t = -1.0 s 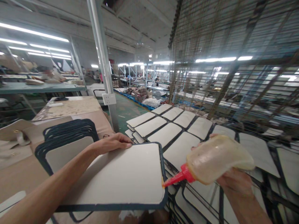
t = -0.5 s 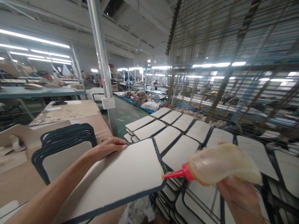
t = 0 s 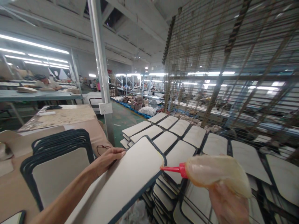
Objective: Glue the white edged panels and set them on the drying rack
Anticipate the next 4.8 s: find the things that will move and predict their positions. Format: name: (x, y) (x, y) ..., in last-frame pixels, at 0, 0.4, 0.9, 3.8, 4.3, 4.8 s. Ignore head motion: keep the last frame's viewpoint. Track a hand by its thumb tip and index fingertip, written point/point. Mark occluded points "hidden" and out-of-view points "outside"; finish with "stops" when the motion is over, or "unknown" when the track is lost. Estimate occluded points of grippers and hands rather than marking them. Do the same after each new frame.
glue bottle with red nozzle: (208, 167) (206, 164) (201, 164) (200, 186) (201, 165) (175, 165)
white panel with dark edging: (121, 184) (130, 180) (131, 184) (138, 153) (135, 138) (153, 143)
left hand: (128, 155)/(127, 158) (129, 159)/(125, 161) (130, 157)/(127, 162) (121, 139)/(122, 137) (117, 133)/(118, 133) (144, 151)/(145, 147)

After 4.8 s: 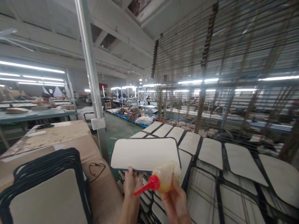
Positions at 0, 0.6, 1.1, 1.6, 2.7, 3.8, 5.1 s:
glue bottle with red nozzle: (164, 177) (162, 185) (201, 163) (196, 148) (208, 166) (211, 171) (225, 198)
white panel with dark edging: (145, 155) (132, 167) (122, 186) (118, 196) (115, 196) (139, 189) hidden
left hand: (137, 165)/(138, 161) (134, 151)/(134, 145) (129, 157)/(132, 154) (127, 160)/(129, 157) (126, 166)/(135, 163) (139, 167)/(143, 163) unknown
right hand: (172, 174)/(167, 169) (171, 178)/(162, 175) (208, 162)/(204, 155) (201, 149)/(204, 143) (215, 169)/(210, 149) (214, 173)/(221, 158) (231, 203)/(229, 180)

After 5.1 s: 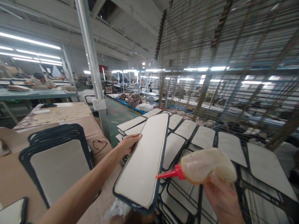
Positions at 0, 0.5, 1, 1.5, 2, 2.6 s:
glue bottle with red nozzle: (204, 166) (195, 169) (197, 148) (218, 156) (253, 135) (245, 145)
white panel with dark edging: hidden (144, 147) (154, 145) (168, 157) (183, 161) (180, 160)
right hand: (208, 168)/(211, 154) (198, 171)/(204, 157) (198, 149)/(208, 144) (219, 160)/(233, 152) (251, 139)/(270, 134) (246, 147)/(258, 142)

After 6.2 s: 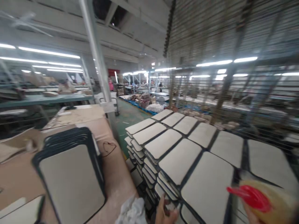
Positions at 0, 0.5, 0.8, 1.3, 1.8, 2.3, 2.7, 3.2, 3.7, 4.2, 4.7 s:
glue bottle with red nozzle: (230, 187) (162, 148) (139, 143) (137, 134) (156, 127) (161, 133) (161, 136) (154, 144) (153, 148) (158, 148) (155, 146)
white panel with dark edging: (72, 185) (72, 185) (64, 184) (90, 183) (56, 203) (43, 210) outside outside (42, 223) (60, 204) (79, 194)
left hand: (171, 204)/(163, 189) (58, 161)/(56, 152) (50, 164)/(55, 155) (71, 179)/(72, 176) (89, 166)/(89, 171) (83, 169)/(83, 172) (80, 165)/(85, 172) (78, 165)/(79, 173) (74, 164)/(77, 170) (72, 163)/(73, 167) (79, 164)/(76, 170)

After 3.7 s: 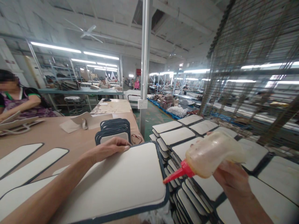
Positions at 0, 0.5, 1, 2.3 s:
glue bottle with red nozzle: (212, 154) (217, 156) (210, 153) (188, 158)
white panel with dark edging: (114, 185) (121, 176) (132, 174) (127, 178)
left hand: (132, 148)/(131, 153) (127, 146)/(126, 149) (131, 148)/(127, 152) (131, 140)/(125, 144)
right hand: (217, 156)/(212, 134) (218, 157)/(225, 140) (212, 153)/(222, 143) (191, 159)/(196, 148)

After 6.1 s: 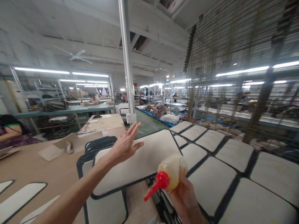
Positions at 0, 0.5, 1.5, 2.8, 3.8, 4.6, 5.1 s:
glue bottle with red nozzle: (171, 171) (192, 161) (186, 152) (182, 167) (180, 186) (171, 176) (174, 167)
white panel with dark edging: (136, 162) (108, 189) (95, 195) (117, 191) (128, 170) (133, 171) (138, 174)
left hand: (141, 145)/(141, 127) (117, 162)/(122, 158) (102, 167)/(115, 160) (121, 160)/(127, 160) (127, 145)/(128, 147) (132, 157)/(138, 147) (135, 161)/(142, 150)
right hand: (179, 167)/(173, 162) (200, 158)/(194, 154) (189, 153)/(191, 140) (184, 167)/(189, 160) (183, 187)/(184, 175) (174, 177)/(181, 165) (176, 169)/(186, 157)

